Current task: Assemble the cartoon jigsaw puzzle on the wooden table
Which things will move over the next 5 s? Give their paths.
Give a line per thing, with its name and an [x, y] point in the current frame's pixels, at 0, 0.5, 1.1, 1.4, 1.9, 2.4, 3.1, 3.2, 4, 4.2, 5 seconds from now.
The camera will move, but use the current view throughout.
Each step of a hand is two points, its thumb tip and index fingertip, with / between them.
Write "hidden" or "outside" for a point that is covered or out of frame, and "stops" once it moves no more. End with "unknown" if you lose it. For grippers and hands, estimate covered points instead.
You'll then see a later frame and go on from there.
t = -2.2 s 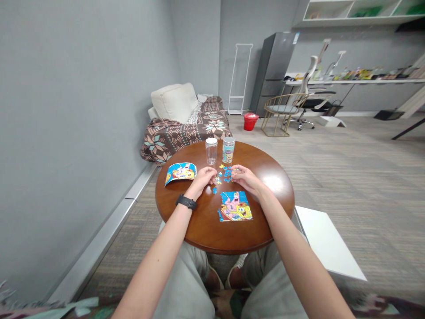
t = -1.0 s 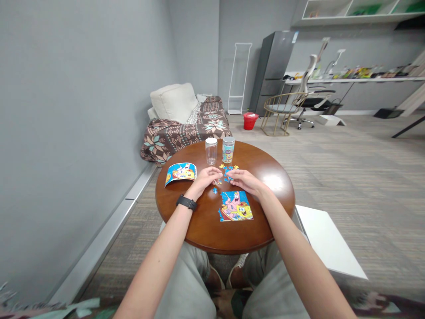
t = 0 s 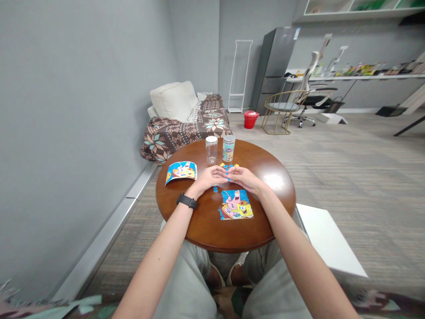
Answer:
blue puzzle piece: hidden hidden hidden hidden [228, 177] [227, 176] [245, 167] [247, 174] hidden hidden hidden
small cartoon puzzle piece: hidden hidden hidden hidden hidden hidden [238, 178] [238, 178] [238, 179] [237, 178] [228, 179]
left hand: [229, 182]/[226, 174] [226, 180]/[222, 172] [228, 182]/[224, 172] [228, 178]/[224, 172] [228, 176]/[224, 172] [227, 181]/[225, 175] [215, 171]/[213, 171] [214, 171]/[213, 170] [213, 171]/[212, 170] [214, 171]/[212, 170] [230, 180]/[226, 179]
right hand: [228, 177]/[228, 174] [228, 178]/[228, 174] [228, 179]/[228, 176] [228, 181]/[229, 176] [228, 180]/[231, 176] [228, 179]/[229, 176] [248, 170]/[244, 168] [250, 173]/[246, 171] [239, 178]/[239, 178] [239, 178]/[238, 178] [227, 182]/[228, 177]

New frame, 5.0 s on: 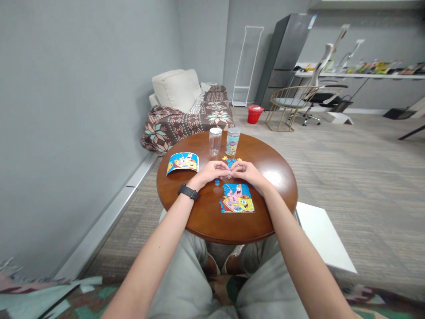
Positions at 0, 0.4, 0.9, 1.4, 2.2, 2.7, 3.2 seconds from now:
small cartoon puzzle piece: [230, 172] [226, 175] [222, 194] stops
left hand: [232, 174]/[229, 172] [229, 176]/[228, 174] [223, 197]/[222, 196] [225, 196]/[223, 194] [224, 196]/[222, 194] [222, 175]/[220, 177] [226, 155]/[221, 158]
right hand: [230, 175]/[231, 171] [240, 160]/[238, 166] [244, 157]/[242, 163] [243, 158]/[242, 163] [242, 159]/[241, 164] [276, 157]/[273, 157] [248, 162]/[246, 164]

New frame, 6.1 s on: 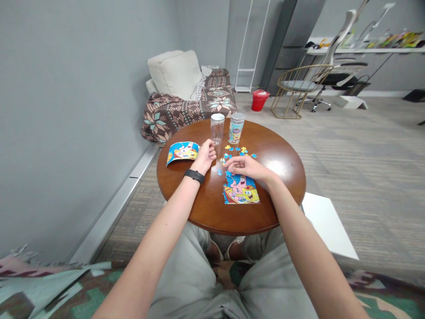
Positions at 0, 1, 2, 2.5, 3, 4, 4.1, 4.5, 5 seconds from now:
blue jigsaw piece: [224, 166] [224, 180] [223, 181] stops
left hand: [215, 142]/[211, 145] [217, 141]/[213, 145] [218, 141]/[214, 145] [219, 141]/[215, 144] [223, 167]/[217, 167] [221, 160]/[221, 160] stops
right hand: [229, 174]/[224, 169] [225, 179]/[224, 180] [226, 181]/[222, 182] [224, 182]/[222, 179] [247, 155]/[241, 156] [257, 157]/[252, 154] [256, 159]/[251, 154] [257, 159]/[254, 150] [242, 156]/[235, 151]

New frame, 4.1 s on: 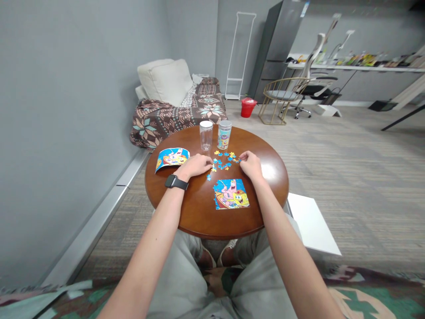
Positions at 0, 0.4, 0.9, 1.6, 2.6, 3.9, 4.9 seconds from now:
left hand: [211, 166]/[212, 165] [211, 165]/[210, 164] [211, 165]/[211, 162] [210, 165]/[209, 163] [218, 173]/[215, 165] [209, 164]/[211, 163] [213, 174]/[204, 171]
right hand: [244, 163]/[239, 159] [245, 163]/[242, 155] [231, 161]/[224, 157] [234, 160]/[226, 155] [239, 162]/[233, 158] [250, 165]/[245, 159] [234, 162]/[231, 162]

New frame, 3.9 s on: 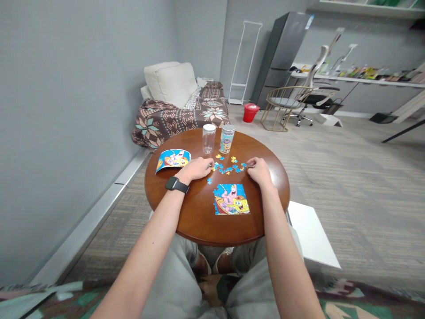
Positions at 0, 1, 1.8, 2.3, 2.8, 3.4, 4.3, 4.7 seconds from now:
blue corner puzzle piece: hidden hidden hidden [223, 172] [222, 174] [215, 184] stops
bright blue puzzle piece: [209, 181] [209, 183] [213, 172] hidden hidden hidden hidden hidden
left hand: [210, 168]/[212, 167] [214, 178]/[205, 174] [211, 167]/[213, 166] [211, 168]/[212, 167] [211, 167]/[213, 167] [210, 167]/[212, 167] [210, 167]/[212, 166] [213, 169]/[212, 166]
right hand: [251, 170]/[247, 165] [235, 167]/[233, 167] [225, 168]/[218, 169] [226, 170]/[221, 165] [226, 174]/[221, 172] [215, 183]/[214, 183] [215, 187]/[213, 186] [234, 163]/[230, 164]

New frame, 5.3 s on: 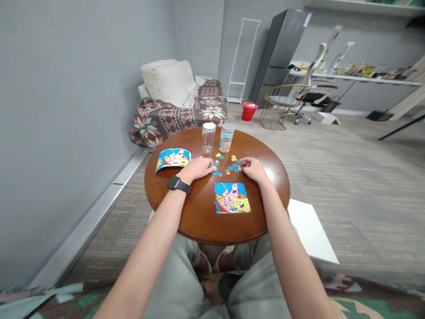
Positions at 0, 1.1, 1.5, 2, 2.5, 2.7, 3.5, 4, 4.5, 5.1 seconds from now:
right hand: [244, 170]/[239, 164] [240, 167]/[240, 166] [239, 167]/[238, 167] [232, 171]/[233, 167] [235, 168]/[237, 168] [238, 164]/[237, 163] [240, 168]/[237, 169] stops

